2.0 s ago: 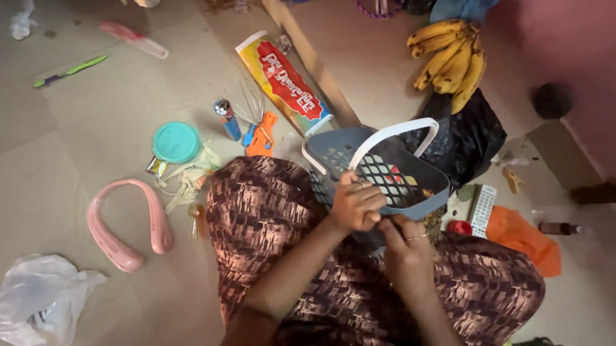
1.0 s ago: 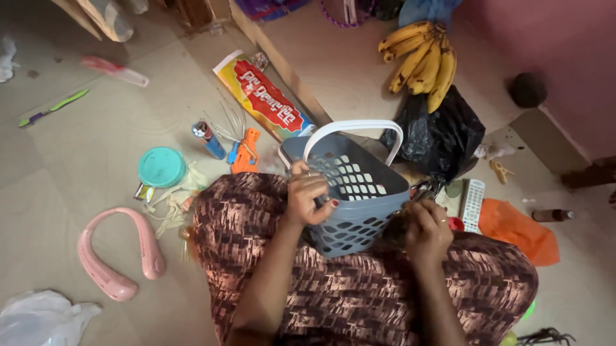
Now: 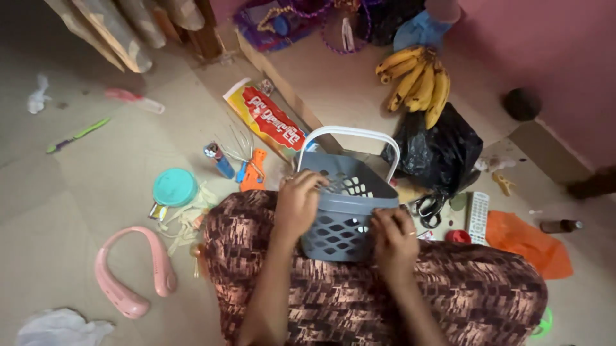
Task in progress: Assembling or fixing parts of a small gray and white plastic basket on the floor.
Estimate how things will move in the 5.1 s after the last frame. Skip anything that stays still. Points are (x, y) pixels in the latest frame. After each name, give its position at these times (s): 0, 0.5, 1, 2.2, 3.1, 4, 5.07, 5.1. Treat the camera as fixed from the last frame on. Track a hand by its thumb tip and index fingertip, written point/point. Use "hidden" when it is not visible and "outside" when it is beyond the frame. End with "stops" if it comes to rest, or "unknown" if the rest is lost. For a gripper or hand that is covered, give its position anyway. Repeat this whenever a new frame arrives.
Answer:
gray plastic basket with white handles: (345, 205) (327, 192) (326, 191) (327, 190) (322, 187) (325, 194) (372, 211) (371, 212)
dark yellow patterned cloth: (401, 229) (402, 222) (402, 215) (406, 215) (402, 214) (401, 230) (416, 232) (413, 230)
left hand: (311, 189)/(325, 186) (358, 197)/(344, 203) (355, 194)/(342, 200) (352, 192)/(339, 202) (348, 189)/(336, 202) (342, 199)/(332, 204) (300, 203)/(284, 170) (312, 215)/(288, 172)
right hand: (376, 217)/(378, 210) (364, 239)/(354, 221) (375, 233)/(367, 220) (381, 227)/(376, 219) (374, 209)/(378, 212) (360, 240)/(362, 250) (401, 222)/(428, 200) (396, 222)/(423, 200)

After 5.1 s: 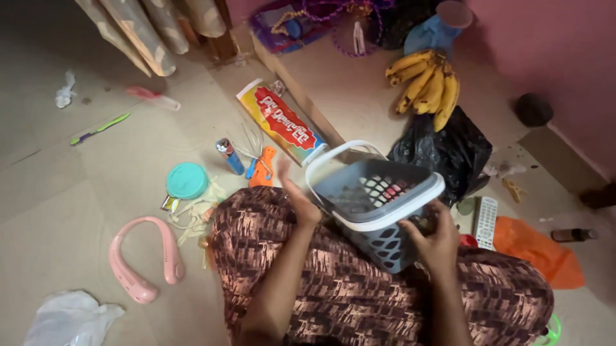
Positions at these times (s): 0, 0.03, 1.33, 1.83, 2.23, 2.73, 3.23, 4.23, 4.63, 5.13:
gray plastic basket with white handles: (375, 210) (374, 210) (342, 203) (343, 203) (343, 203) (341, 201) (335, 203) (348, 201) (348, 193) (345, 192)
dark yellow patterned cloth: (418, 231) (415, 229) (385, 247) (392, 246) (386, 250) (377, 248) (360, 250) (397, 246) hidden hidden
left hand: (307, 198)/(292, 167) (318, 209)/(296, 168) (369, 222)/(347, 224) (365, 222)/(346, 223) (368, 221)/(349, 222) (374, 223)/(353, 219) (370, 218)/(349, 219) (351, 195)/(340, 203) (360, 192)/(347, 202) (358, 190)/(346, 202)
right hand: (404, 221)/(430, 201) (398, 221)/(426, 200) (400, 227)/(395, 221) (413, 225)/(409, 212) (402, 235)/(394, 227) (395, 237)/(389, 224) (371, 234)/(372, 228) (411, 214)/(409, 209) (370, 227)/(364, 209) (366, 219)/(364, 208)

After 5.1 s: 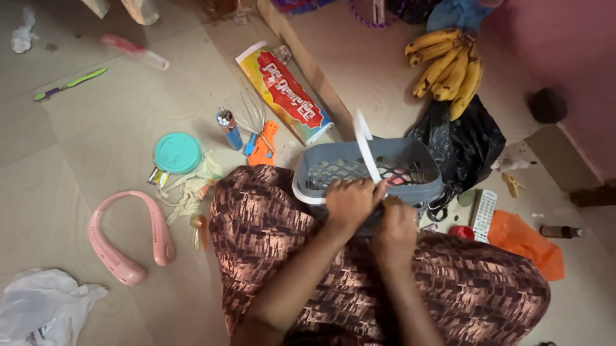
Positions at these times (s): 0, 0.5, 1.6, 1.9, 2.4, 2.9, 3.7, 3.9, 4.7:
gray plastic basket with white handles: (368, 181) (365, 180) (364, 177) (364, 175) (370, 181) (364, 187) (364, 184) (373, 188) (389, 207)
dark yellow patterned cloth: hidden hidden (411, 229) (415, 224) (411, 231) (403, 225) (412, 213) (417, 221) (425, 198)
left hand: (384, 181)/(368, 191) (385, 181)/(368, 191) (364, 164)/(359, 168) (356, 158)/(349, 170) (352, 158)/(348, 172) (352, 159)/(347, 170) (351, 160)/(347, 173) (362, 162)/(353, 164) (352, 200)/(367, 184)
right hand: (387, 211)/(387, 200) (390, 199)/(404, 203) (379, 197)/(378, 189) (377, 202)/(369, 188) (363, 203)/(358, 189) (412, 204)/(398, 185) (380, 202)/(380, 175) (382, 218)/(373, 203) (408, 207)/(432, 194)

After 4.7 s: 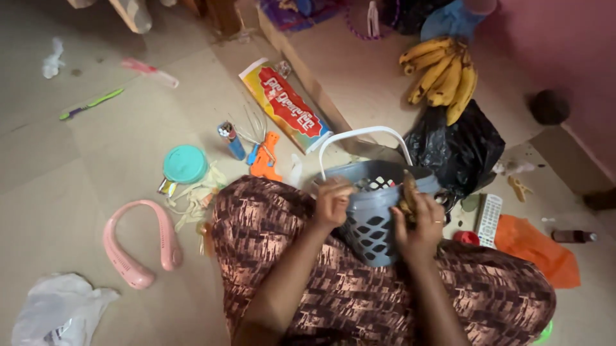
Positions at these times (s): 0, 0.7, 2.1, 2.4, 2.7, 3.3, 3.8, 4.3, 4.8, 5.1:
gray plastic basket with white handles: (373, 207) (364, 193) (351, 202) (379, 204) (375, 190) (370, 193) stops
dark yellow patterned cloth: (409, 197) (417, 238) (420, 219) (429, 236) (422, 229) (400, 239) (402, 240) (401, 240) (396, 245) (411, 237)
left hand: (335, 200)/(352, 185) (352, 224)/(347, 210) (397, 200)/(376, 199) (375, 201)/(371, 205) (368, 205)/(362, 209) (370, 200)/(357, 212) (376, 200)/(359, 214) (385, 202)/(364, 216) (388, 204)/(368, 219) (390, 208)/(369, 221)
right hand: (394, 207)/(415, 193) (442, 204)/(433, 202) (388, 225)/(385, 213) (376, 233)/(375, 222) (372, 239)/(368, 227) (417, 220)/(411, 210) (418, 221)/(413, 218) (416, 232)/(417, 231) (417, 236)/(413, 230) (426, 215)/(428, 213)

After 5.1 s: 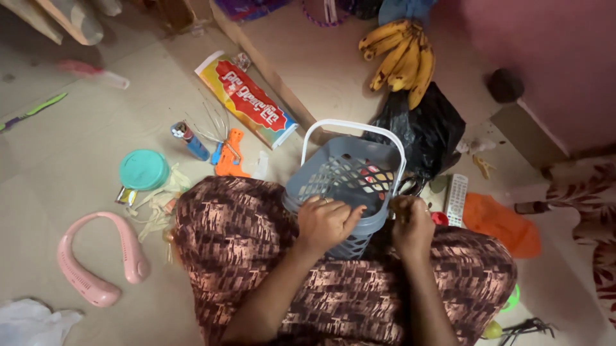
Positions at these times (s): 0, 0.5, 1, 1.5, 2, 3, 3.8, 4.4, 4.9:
gray plastic basket with white handles: (344, 194) (354, 191) (367, 190) (365, 188) (345, 188) (347, 192) (349, 193) (345, 194) (337, 189)
dark yellow patterned cloth: (387, 231) (392, 239) (382, 248) (380, 248) (396, 229) (384, 228) (385, 223) (385, 219) (360, 235)
left hand: (363, 206)/(343, 221) (373, 206)/(354, 214) (372, 204)/(356, 219) (369, 202)/(356, 221) (334, 186)/(317, 202) (301, 192)/(288, 149) (324, 218)/(308, 202) (348, 241)/(316, 226) (346, 234)/(314, 225)
right hand: (401, 208)/(403, 206) (405, 224)/(410, 220) (410, 243)/(404, 230) (398, 243)/(393, 237) (426, 223)/(424, 220) (376, 203)/(357, 190) (376, 200)/(368, 185) (400, 203)/(392, 196) (378, 225)/(370, 209)

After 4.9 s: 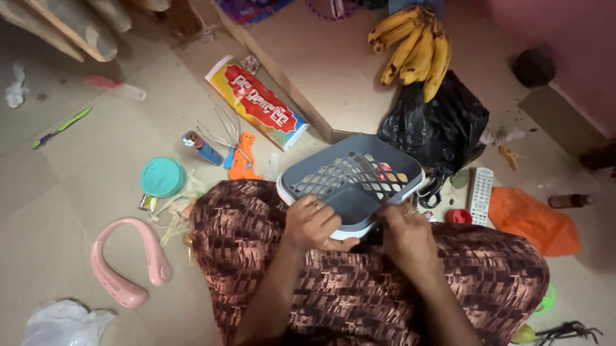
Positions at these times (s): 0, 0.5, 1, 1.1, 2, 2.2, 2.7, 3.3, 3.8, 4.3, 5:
gray plastic basket with white handles: (349, 188) (356, 190) (356, 189) (357, 188) (362, 192) (356, 195) (359, 192) (356, 194) stops
dark yellow patterned cloth: (375, 235) (401, 226) (388, 232) (396, 224) (421, 213) (398, 224) (391, 225) (396, 222) (383, 210) (380, 206) (391, 225)
left hand: (359, 235)/(326, 225) (349, 236)/(322, 221) (354, 233)/(320, 222) (354, 233)/(320, 221) (331, 190)/(310, 189) (323, 181)/(308, 185) (321, 179)/(306, 184) (319, 181)/(305, 185) (313, 180)/(304, 184) (315, 183)/(305, 187) (319, 183)/(305, 187)
right hand: (394, 224)/(385, 208) (405, 199)/(404, 192) (405, 207)/(398, 198) (415, 200)/(407, 192) (446, 169)/(449, 163) (405, 173)/(412, 161) (350, 203)/(334, 193) (363, 200)/(347, 191) (375, 186)/(374, 178) (370, 198)/(367, 191) (351, 197)/(349, 189)

